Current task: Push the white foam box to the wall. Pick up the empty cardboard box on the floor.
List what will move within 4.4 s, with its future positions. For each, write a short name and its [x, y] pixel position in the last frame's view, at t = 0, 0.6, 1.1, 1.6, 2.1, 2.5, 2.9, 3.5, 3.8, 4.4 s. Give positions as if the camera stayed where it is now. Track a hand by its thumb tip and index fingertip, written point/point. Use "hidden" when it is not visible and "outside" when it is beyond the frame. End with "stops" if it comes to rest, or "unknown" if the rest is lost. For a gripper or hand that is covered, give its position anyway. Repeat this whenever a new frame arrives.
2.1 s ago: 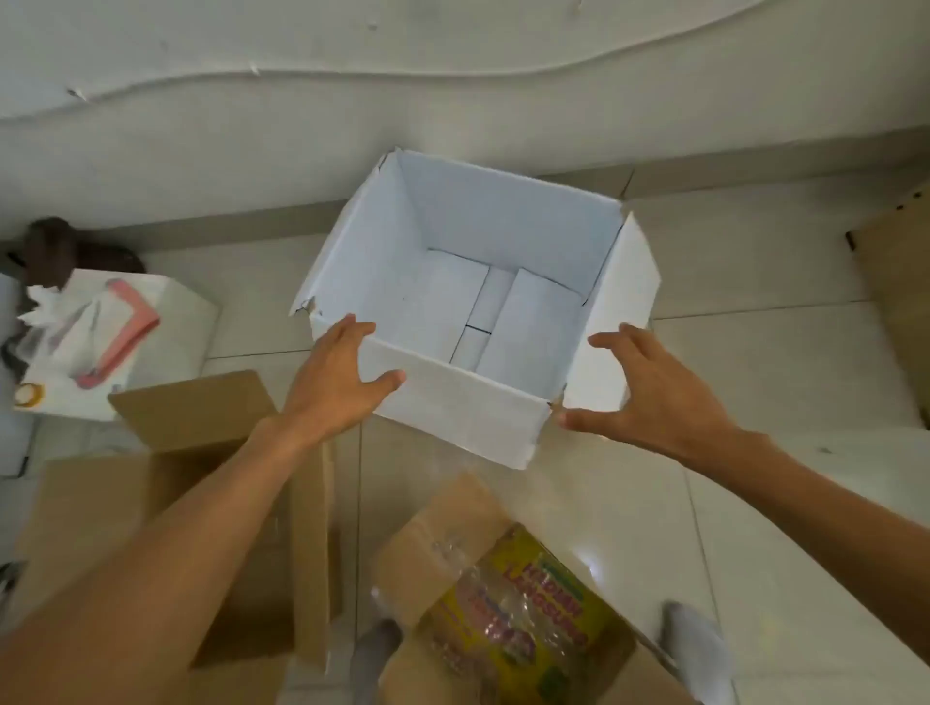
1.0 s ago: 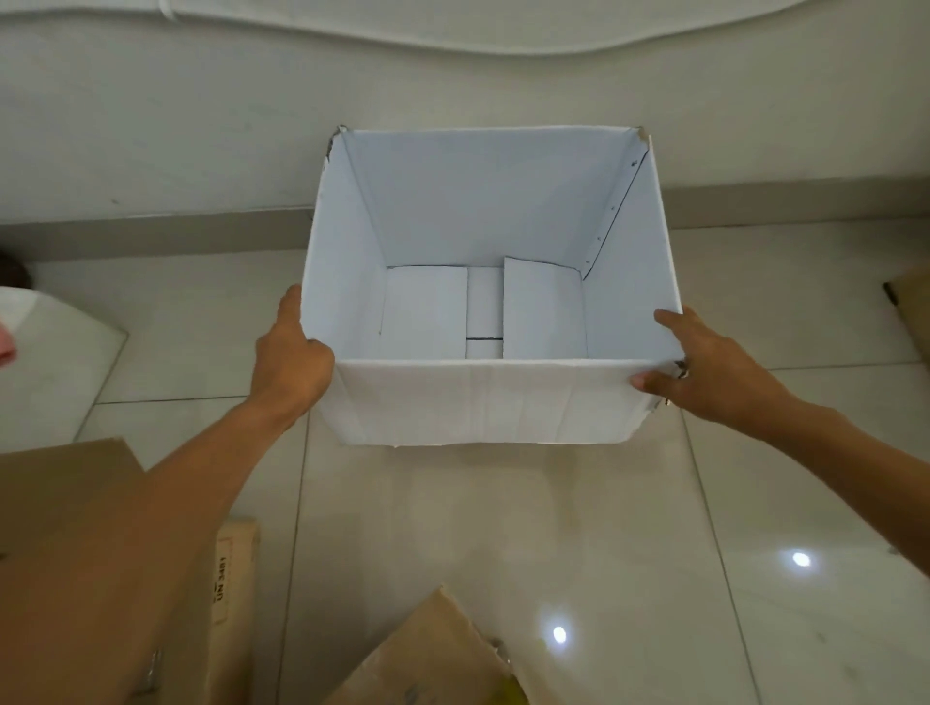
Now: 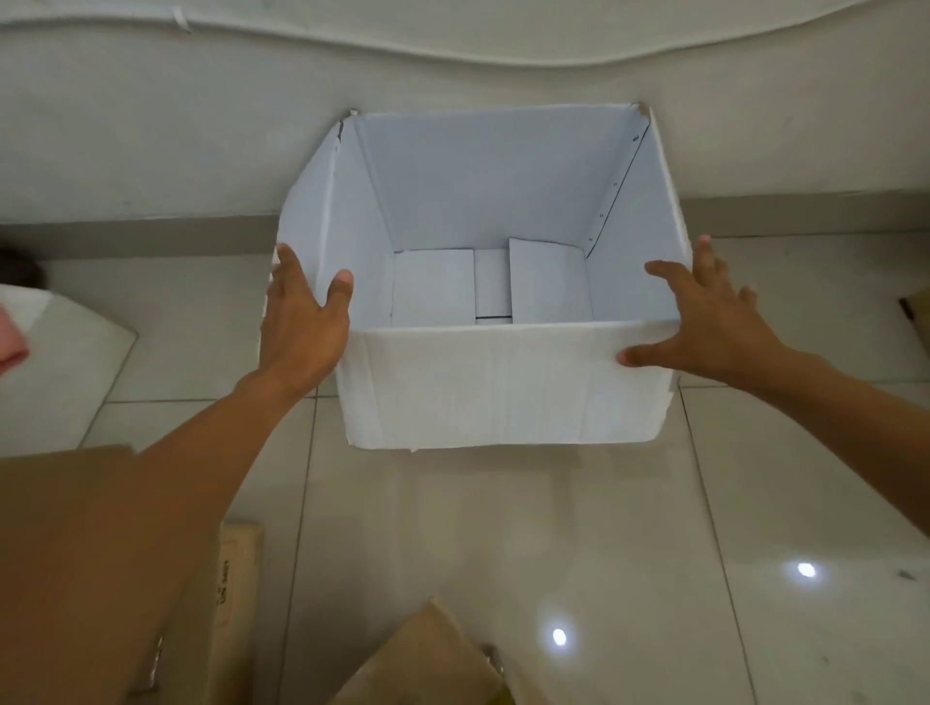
plain brown cardboard box: [153, 567] [153, 567] [153, 567] outside outside outside outside [77, 678] [87, 669] [81, 678]
left hand: [343, 273]/[280, 244] [160, 514]/[151, 460] outside outside outside outside outside outside outside outside
right hand: [618, 361]/[648, 265] [322, 530]/[357, 498] outside outside outside/[67, 676] outside outside outside outside/[248, 701] outside/[291, 702]

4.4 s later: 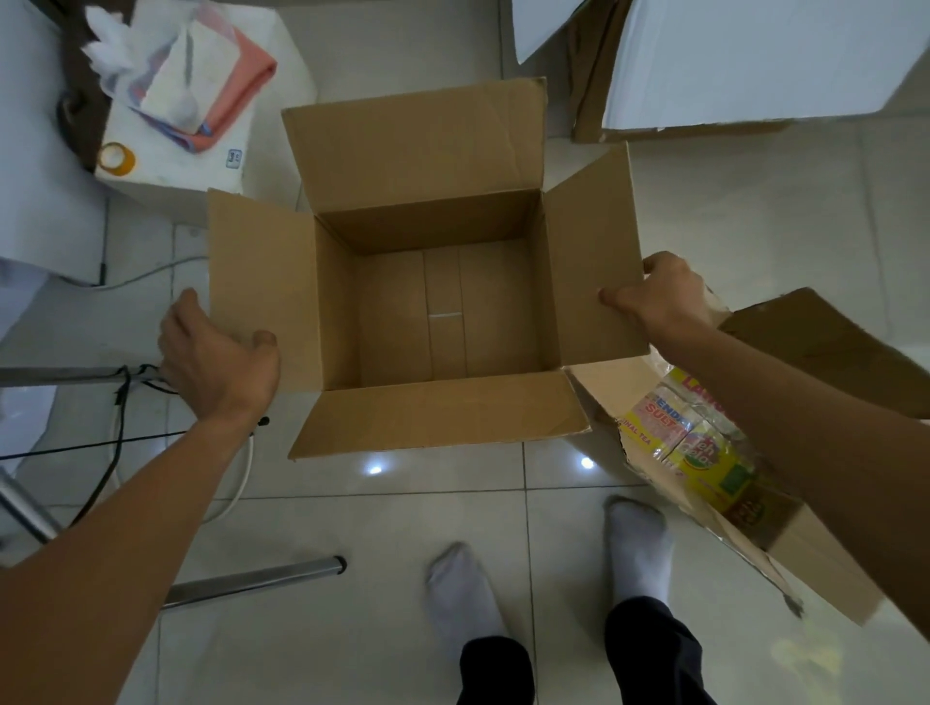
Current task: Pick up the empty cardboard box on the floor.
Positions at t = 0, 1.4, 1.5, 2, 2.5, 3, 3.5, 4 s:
small cardboard box with yellow printed bottom: [712, 443] [712, 430] [709, 427] [746, 391] [759, 347] [750, 345] stops
left hand: [264, 336]/[190, 295] [688, 364]/[649, 325] [680, 347]/[635, 302] [676, 338]/[648, 313] [696, 326]/[676, 311] [695, 322]/[678, 306] [814, 371]/[809, 343] [347, 336]/[302, 320]
right hand: [598, 284]/[635, 269] [905, 522]/outside [898, 520]/[902, 520] outside outside outside outside [649, 292]/[663, 287]

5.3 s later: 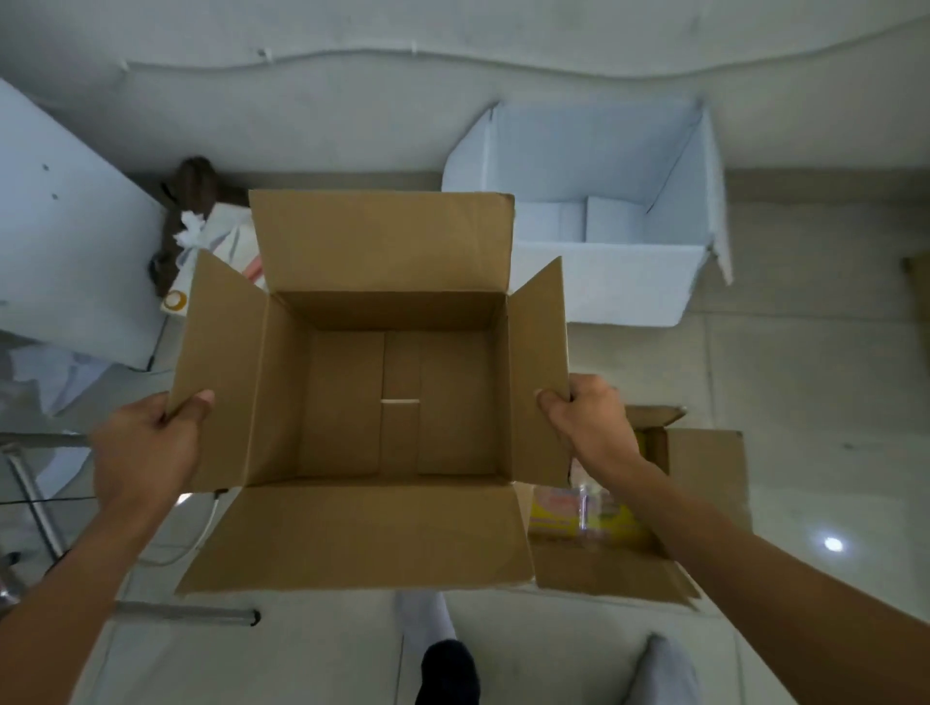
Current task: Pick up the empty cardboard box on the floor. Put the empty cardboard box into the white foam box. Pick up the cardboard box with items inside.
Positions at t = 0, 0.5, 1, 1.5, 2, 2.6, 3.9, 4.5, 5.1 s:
plain brown cardboard box: [389, 392] [584, 221] [635, 109] [633, 140] [611, 169] [594, 193] [587, 205] stops
small cardboard box with yellow printed bottom: [603, 509] [603, 509] [603, 509] [603, 509] [603, 509] [603, 509] [603, 509] [603, 509] [594, 481]
left hand: [208, 385]/[207, 413] [408, 169]/[394, 215] [493, 69]/[472, 112] [518, 113]/[499, 147] [512, 142]/[512, 163] [506, 178]/[506, 190] [503, 213]/[488, 189] [526, 390]/[489, 367] [524, 489]/[476, 467]
right hand: [539, 388]/[546, 412] [789, 205]/[787, 224] [821, 77]/[821, 98] [776, 119]/[773, 133] [732, 144]/[733, 154] [695, 176]/[702, 181] [694, 226]/[702, 192] [701, 388]/[707, 361] [717, 515]/[741, 479]

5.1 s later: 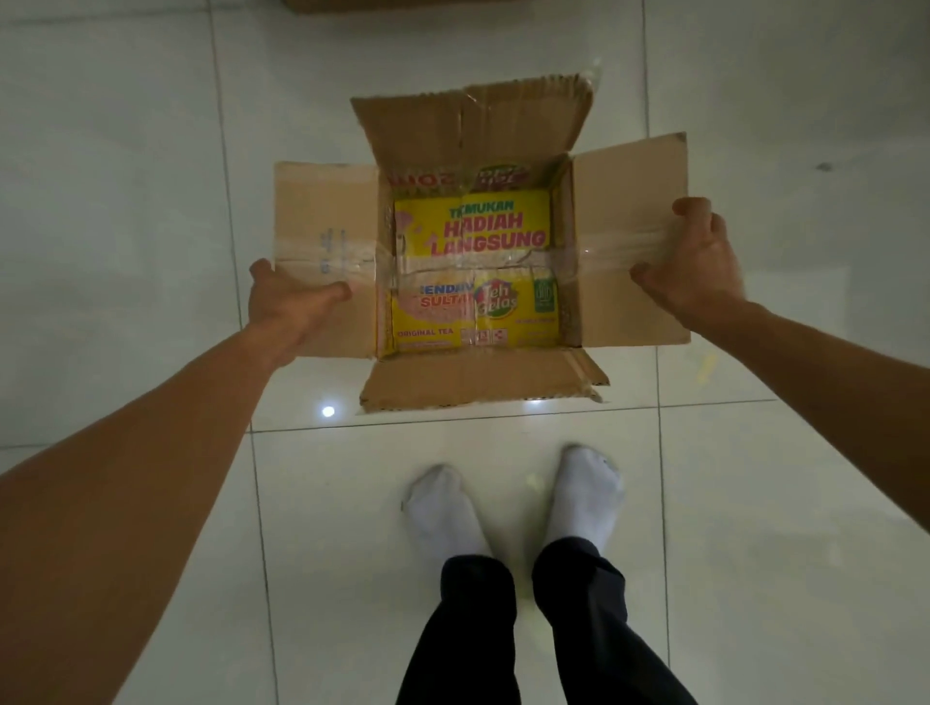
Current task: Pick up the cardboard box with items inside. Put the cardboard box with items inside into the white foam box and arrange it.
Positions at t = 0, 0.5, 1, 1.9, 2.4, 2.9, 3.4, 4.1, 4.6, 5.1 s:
small cardboard box with yellow printed bottom: [475, 265] [471, 262] [448, 133] hidden outside outside outside outside outside outside
left hand: [352, 283]/[280, 263] [327, 252]/[321, 276] [185, 75]/[168, 161] unknown
right hand: [639, 269]/[678, 207] [623, 242]/[622, 241] [707, 17]/[684, 42] unknown

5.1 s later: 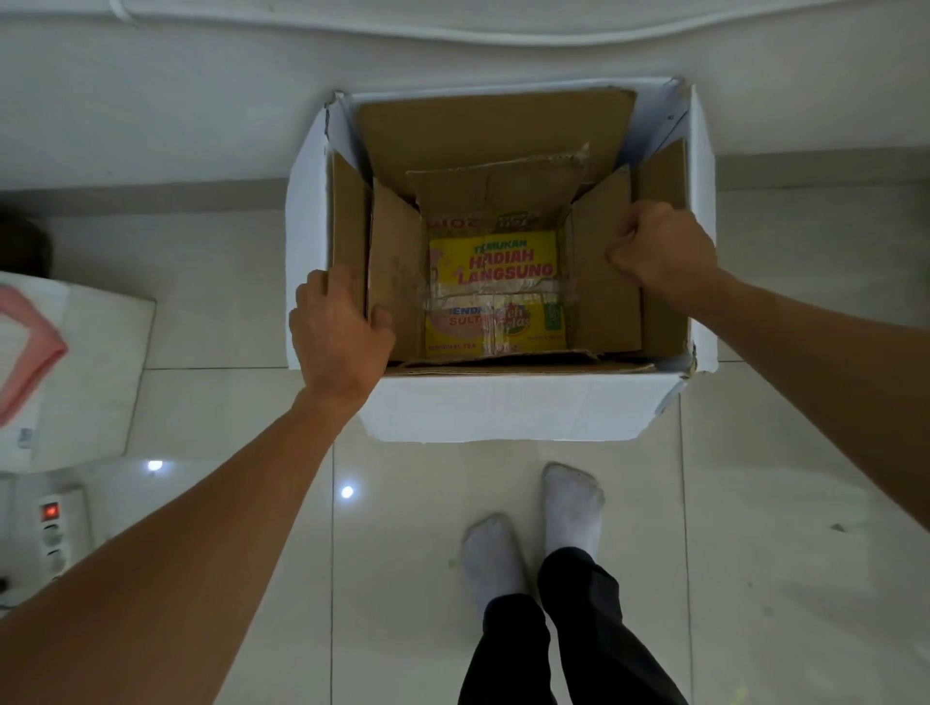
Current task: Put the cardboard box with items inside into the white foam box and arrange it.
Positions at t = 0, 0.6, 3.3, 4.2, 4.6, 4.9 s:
large white box: [504, 265] [504, 265] [504, 265] [506, 255] [518, 265] [568, 318]
plain brown cardboard box: [506, 240] [506, 240] [506, 240] [502, 237] [518, 249] [578, 300]
small cardboard box with yellow printed bottom: [497, 279] [500, 289] [499, 271] [502, 272] [519, 294] [576, 342]
left hand: [373, 308]/[352, 275] [374, 341]/[305, 318] [494, 324]/[422, 267] [358, 280]/[339, 275] [361, 297]/[354, 295] [406, 348]/[394, 340]
right hand: [616, 247]/[623, 233] [650, 325]/[706, 272] [526, 237]/[525, 205] [647, 298]/[686, 275] [674, 308]/[680, 297] [751, 359]/[752, 345]

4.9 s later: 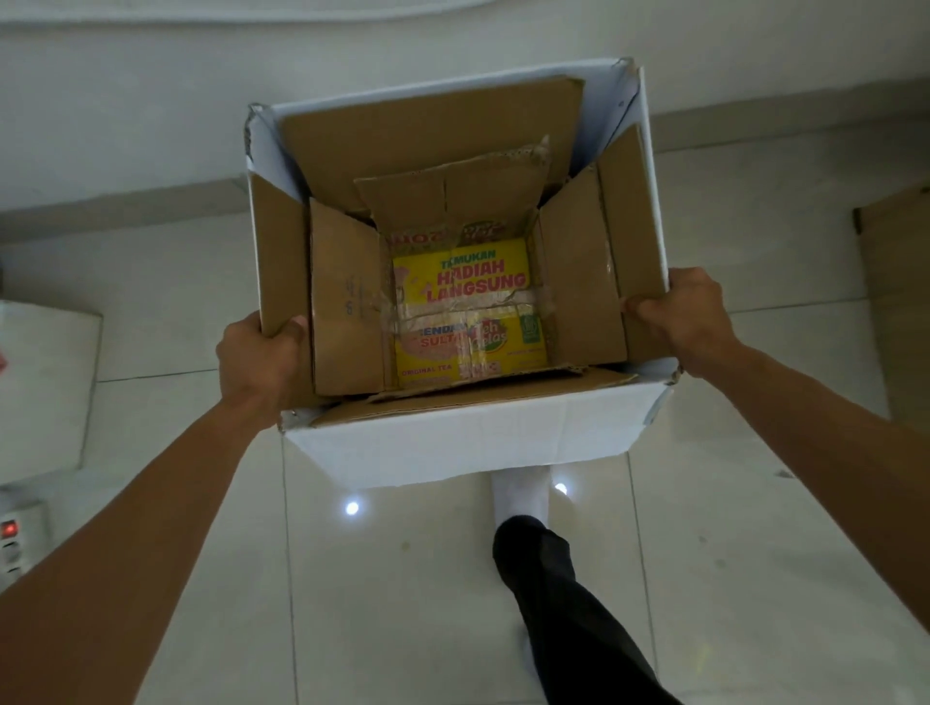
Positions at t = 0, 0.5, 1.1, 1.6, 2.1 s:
large white box: [462, 279] [627, 355] [860, 383] outside outside
plain brown cardboard box: [455, 254] [623, 323] [853, 354] [926, 316] outside
small cardboard box with yellow printed bottom: [465, 298] [635, 382] [855, 394] [926, 364] outside
left hand: [294, 316]/[288, 312] [456, 389]/[436, 375] [701, 410]/[692, 403] [767, 368]/[745, 366] [770, 371]/[741, 365]
right hand: [631, 297]/[636, 285] [822, 375]/[823, 352] outside outside outside

